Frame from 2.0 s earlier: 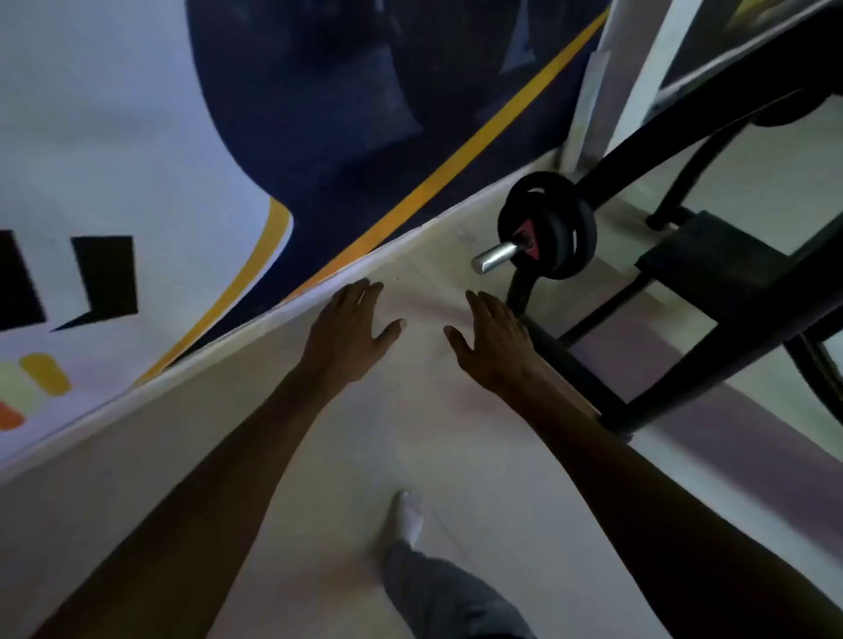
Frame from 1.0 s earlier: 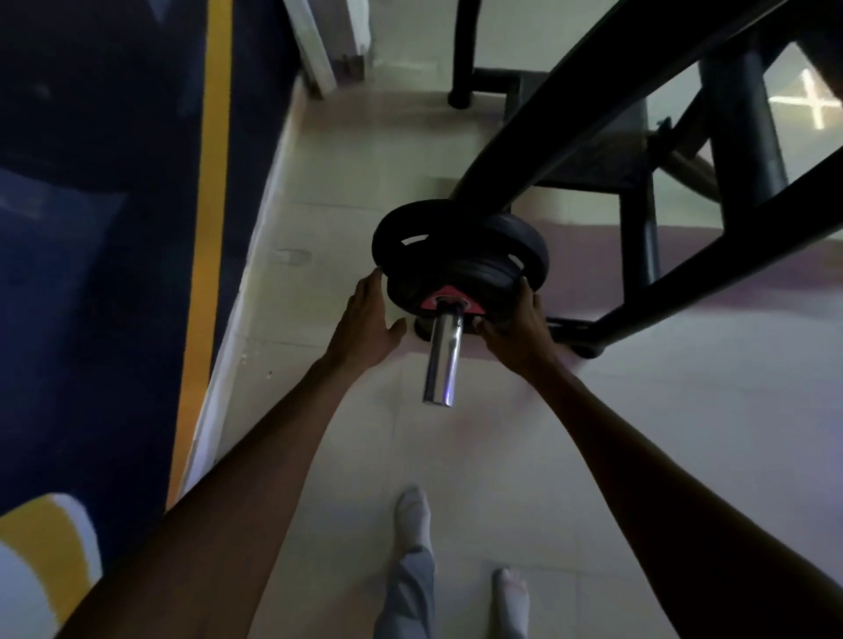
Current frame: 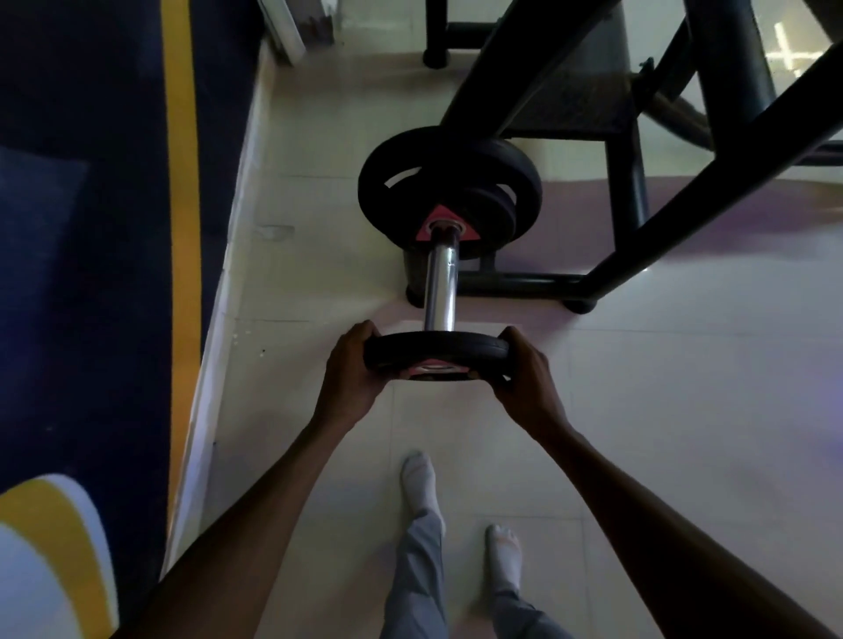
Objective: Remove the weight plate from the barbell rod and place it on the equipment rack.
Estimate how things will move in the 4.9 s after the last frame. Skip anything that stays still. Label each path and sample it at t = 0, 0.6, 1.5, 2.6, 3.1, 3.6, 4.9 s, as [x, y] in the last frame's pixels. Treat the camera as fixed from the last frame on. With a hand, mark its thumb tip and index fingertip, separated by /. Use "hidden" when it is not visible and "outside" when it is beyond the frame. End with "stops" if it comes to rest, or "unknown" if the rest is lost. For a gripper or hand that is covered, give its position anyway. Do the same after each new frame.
small black weight plate with pink triangle: [437, 356] [635, 470] hidden hidden hidden hidden hidden
left hand: [408, 370]/[376, 358] [624, 565]/[540, 479] unknown
right hand: [477, 373]/[490, 353] [768, 550]/[831, 497] unknown

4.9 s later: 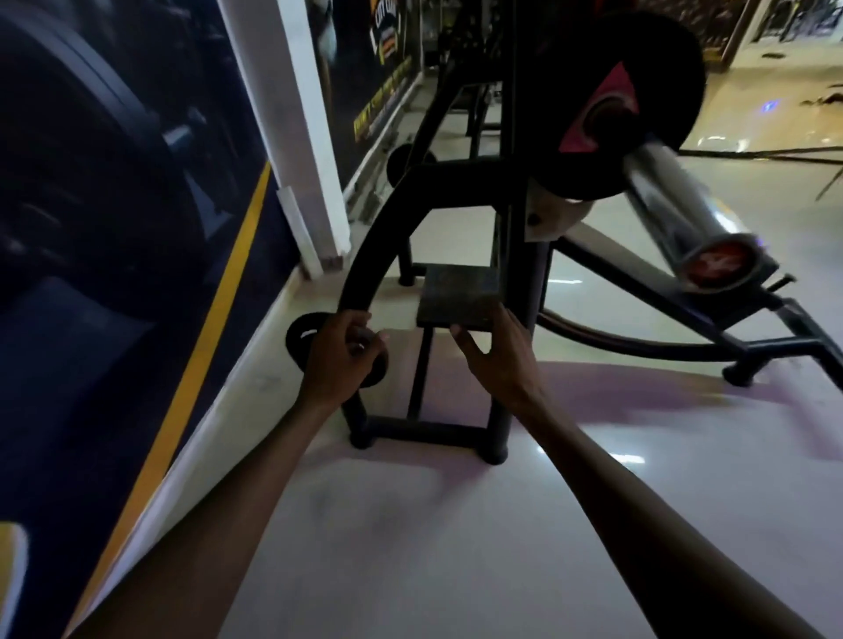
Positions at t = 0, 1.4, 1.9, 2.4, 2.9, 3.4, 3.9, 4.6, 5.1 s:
small black weight plate with pink triangle: hidden [328, 352] [313, 393] [289, 438] [278, 494] [474, 477] [792, 306] [744, 230] [658, 121]
left hand: [383, 333]/[370, 321] [316, 364]/[301, 340] [300, 400]/[288, 391] [276, 446]/[263, 426] [256, 496]/[247, 436] [420, 459]/[383, 325] [724, 291]/[625, 151] [678, 231]/[623, 135] [617, 133]/[582, 46]
right hand: [456, 327]/[466, 312] [347, 373]/[369, 351] [340, 411]/[349, 399] [325, 455]/[329, 435] [336, 505]/[357, 462] [581, 488]/[686, 404] outside [801, 240]/outside [714, 147]/[784, 37]

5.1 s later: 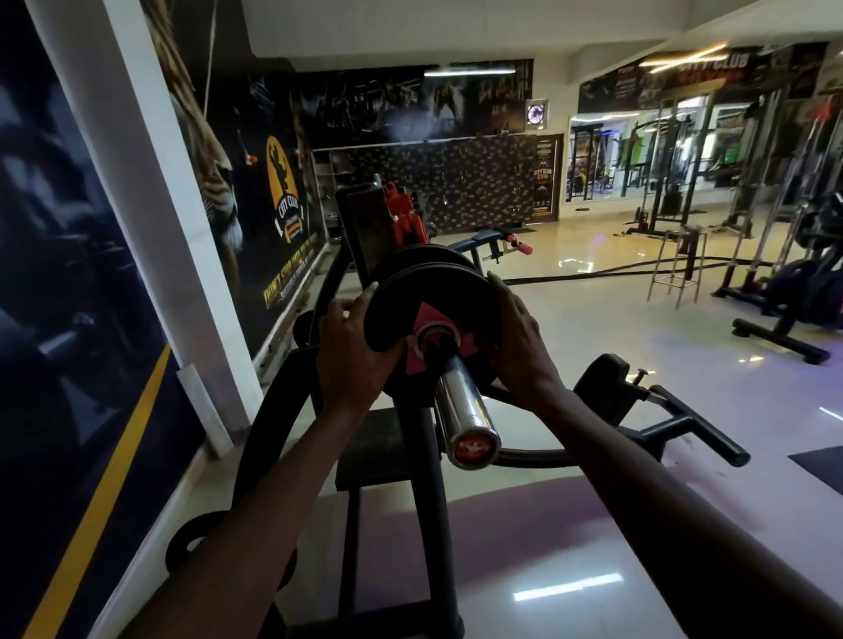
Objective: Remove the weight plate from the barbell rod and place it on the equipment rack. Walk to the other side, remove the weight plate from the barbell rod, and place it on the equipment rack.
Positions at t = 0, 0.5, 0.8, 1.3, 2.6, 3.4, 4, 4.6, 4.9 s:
small black weight plate with pink triangle: [433, 329] [426, 309] [426, 313] [434, 323] hidden hidden hidden hidden hidden
left hand: [413, 337]/[371, 285] [408, 312]/[371, 266] [405, 321]/[372, 274] [450, 442]/[431, 433] outside outside [817, 278]/[800, 273] [732, 249]/[717, 248] [682, 245]/[668, 244]
right hand: [484, 336]/[492, 272] [460, 317]/[479, 267] [460, 320]/[481, 270] [510, 416]/[520, 395] outside outside outside [759, 248]/[758, 244] [701, 243]/[699, 239]

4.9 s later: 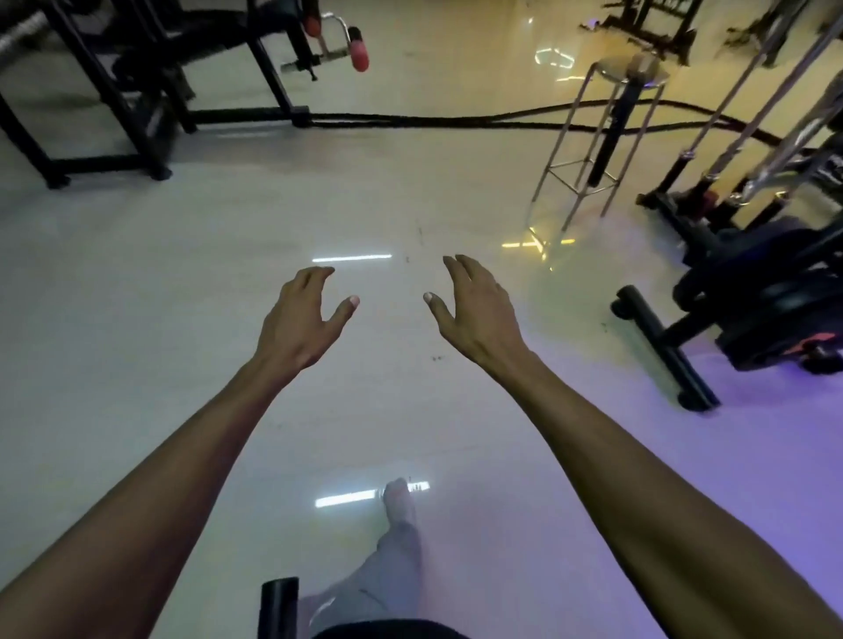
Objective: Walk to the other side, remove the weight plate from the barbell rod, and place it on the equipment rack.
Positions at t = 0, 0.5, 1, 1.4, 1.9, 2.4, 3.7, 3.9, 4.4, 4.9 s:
left hand: [352, 295]/[329, 267] [257, 144]/[234, 134] [155, 66]/[127, 63] [36, 41]/[4, 42] outside outside outside outside outside outside
right hand: [434, 293]/[454, 260] [322, 133]/[331, 113] [201, 46]/[200, 32] [73, 26]/[68, 14] outside outside outside outside outside outside

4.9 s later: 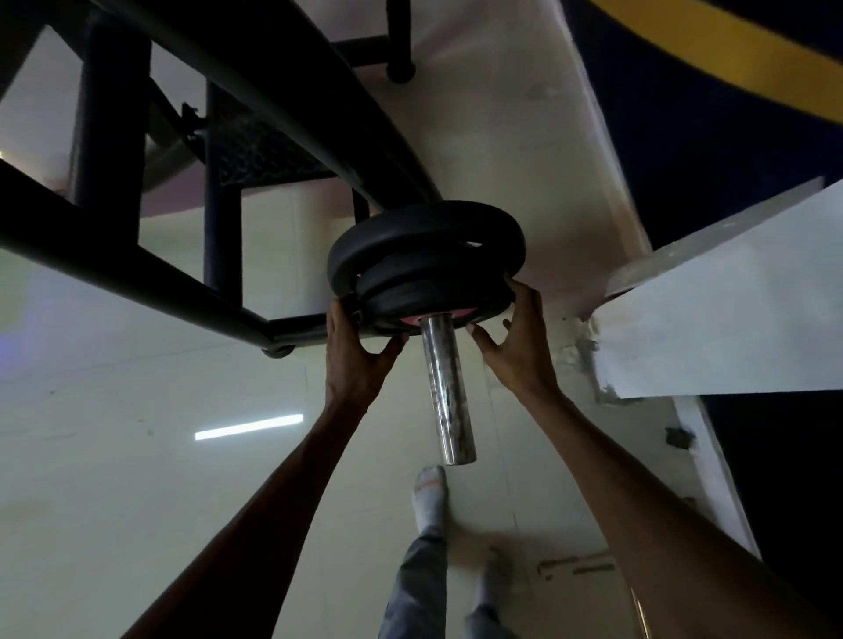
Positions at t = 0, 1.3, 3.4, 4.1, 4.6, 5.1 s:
small black weight plate with pink triangle: [435, 306] outside hidden hidden hidden hidden
left hand: [407, 339]/[360, 300] outside unknown
right hand: [470, 332]/[504, 280] outside/[499, 614] unknown

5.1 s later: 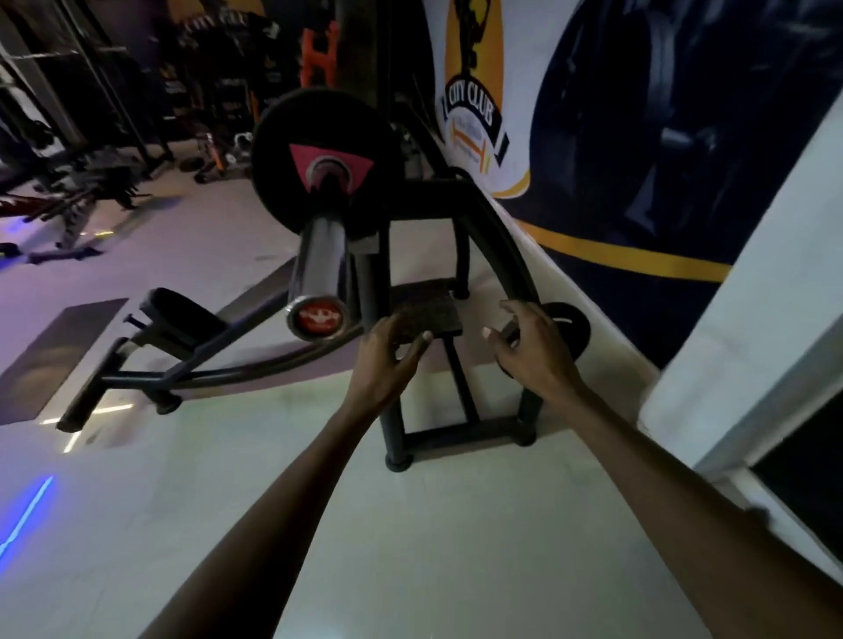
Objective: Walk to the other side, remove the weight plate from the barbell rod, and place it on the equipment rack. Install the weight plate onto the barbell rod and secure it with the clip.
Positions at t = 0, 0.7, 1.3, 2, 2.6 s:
small black weight plate with pink triangle: [563, 336] [563, 336] [545, 338] [559, 366] [605, 433]
left hand: [430, 335]/[422, 329] [567, 354]/[554, 347] [527, 357]/[511, 341] [547, 376]/[527, 363] [584, 445]/[571, 437]
right hand: [486, 330]/[501, 306] [628, 363]/[629, 347] [568, 348]/[572, 320] [577, 376]/[582, 360] [627, 441]/[631, 424]

